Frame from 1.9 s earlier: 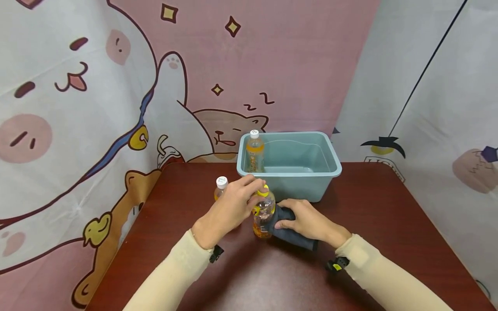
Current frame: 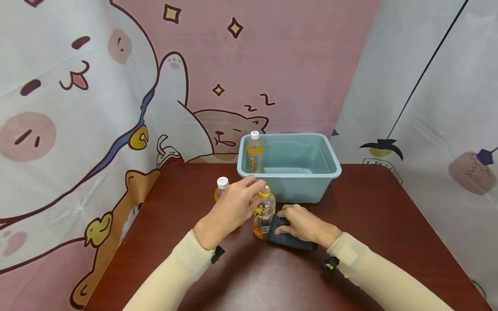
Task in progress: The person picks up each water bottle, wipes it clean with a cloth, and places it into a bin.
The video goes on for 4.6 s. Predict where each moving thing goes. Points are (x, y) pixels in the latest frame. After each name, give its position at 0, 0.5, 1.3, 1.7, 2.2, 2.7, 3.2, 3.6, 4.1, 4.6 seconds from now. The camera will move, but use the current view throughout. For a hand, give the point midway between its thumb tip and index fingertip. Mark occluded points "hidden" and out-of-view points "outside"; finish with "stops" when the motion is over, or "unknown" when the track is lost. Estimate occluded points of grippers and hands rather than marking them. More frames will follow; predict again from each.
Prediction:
dark gray cloth: (289, 235) (291, 230) (294, 212) (292, 209) (293, 216) (292, 233) (292, 236) (295, 235) (297, 232) (300, 230)
right hand: (281, 226) (279, 217) (282, 199) (278, 194) (282, 204) (281, 225) (281, 227) (283, 225) (288, 218) (307, 186)

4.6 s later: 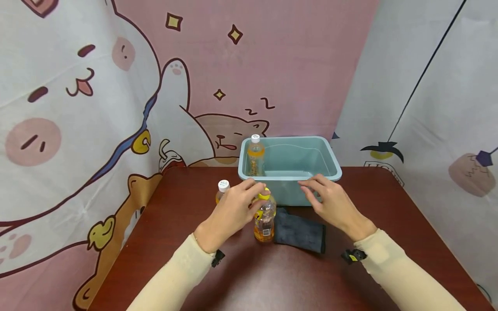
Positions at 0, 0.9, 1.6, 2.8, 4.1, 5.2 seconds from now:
yellow-capped drink bottle: (265, 217) (267, 215) (273, 157) (257, 160) (257, 166) (255, 166)
left hand: (272, 199) (277, 193) (279, 125) (269, 136) (269, 142) (242, 182)
right hand: (307, 188) (329, 165) unknown

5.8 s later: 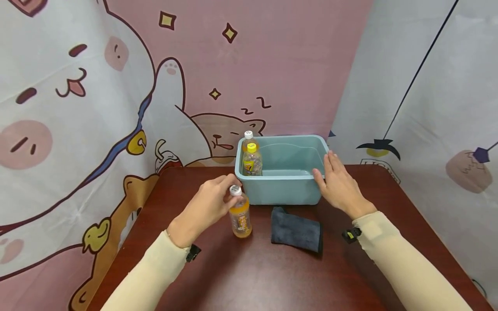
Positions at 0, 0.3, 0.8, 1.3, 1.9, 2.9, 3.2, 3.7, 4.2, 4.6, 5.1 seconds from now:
white-capped orange drink bottle: (240, 213) (249, 215) stops
dark gray cloth: (296, 231) (296, 231) (296, 231) (296, 231) (293, 230) (271, 212) (267, 214) (272, 227) (274, 236) (274, 232) (272, 217)
left hand: (246, 195) (254, 198) stops
right hand: (326, 163) (326, 162) (325, 165) (302, 192) (290, 223) (270, 201) (264, 203) (268, 221) (270, 228) (268, 222) (266, 203)

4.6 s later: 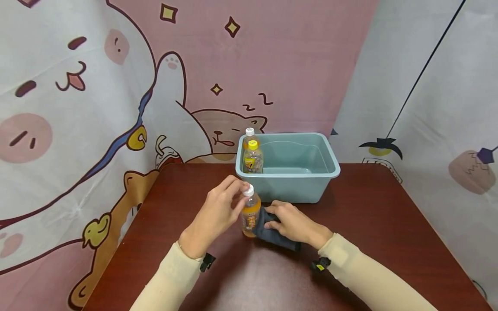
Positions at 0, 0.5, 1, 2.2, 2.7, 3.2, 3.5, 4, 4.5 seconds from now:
dark gray cloth: (275, 231) (273, 215) (268, 209) (277, 234) (277, 230) (276, 218) (269, 209) (275, 217) (279, 235)
right hand: (268, 220) (267, 201) (263, 196) (270, 225) (269, 217) (268, 203) (263, 194) (267, 203) (269, 223)

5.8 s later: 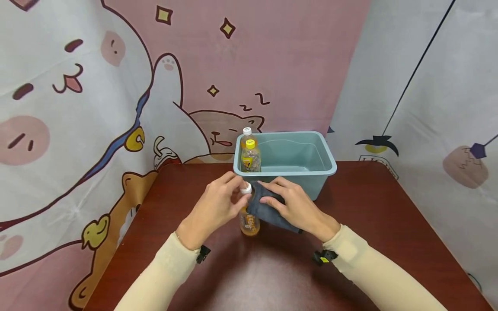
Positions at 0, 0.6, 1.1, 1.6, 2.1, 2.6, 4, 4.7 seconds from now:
dark gray cloth: (272, 208) (282, 208) (284, 207) (276, 207) (276, 211) (280, 227) (281, 216) (273, 208)
right hand: (265, 193) (276, 192) (279, 192) (268, 194) (266, 199) (269, 217) (269, 201) (263, 195)

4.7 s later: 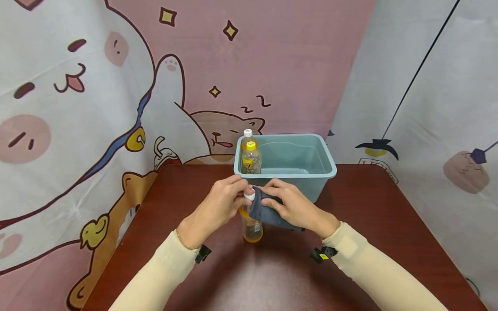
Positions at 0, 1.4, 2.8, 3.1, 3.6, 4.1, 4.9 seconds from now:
dark gray cloth: (273, 210) (281, 234) (276, 211) (274, 211) (276, 217) (279, 233) (284, 233)
right hand: (263, 196) (270, 223) (265, 198) (262, 199) (267, 206) (266, 225) (271, 222)

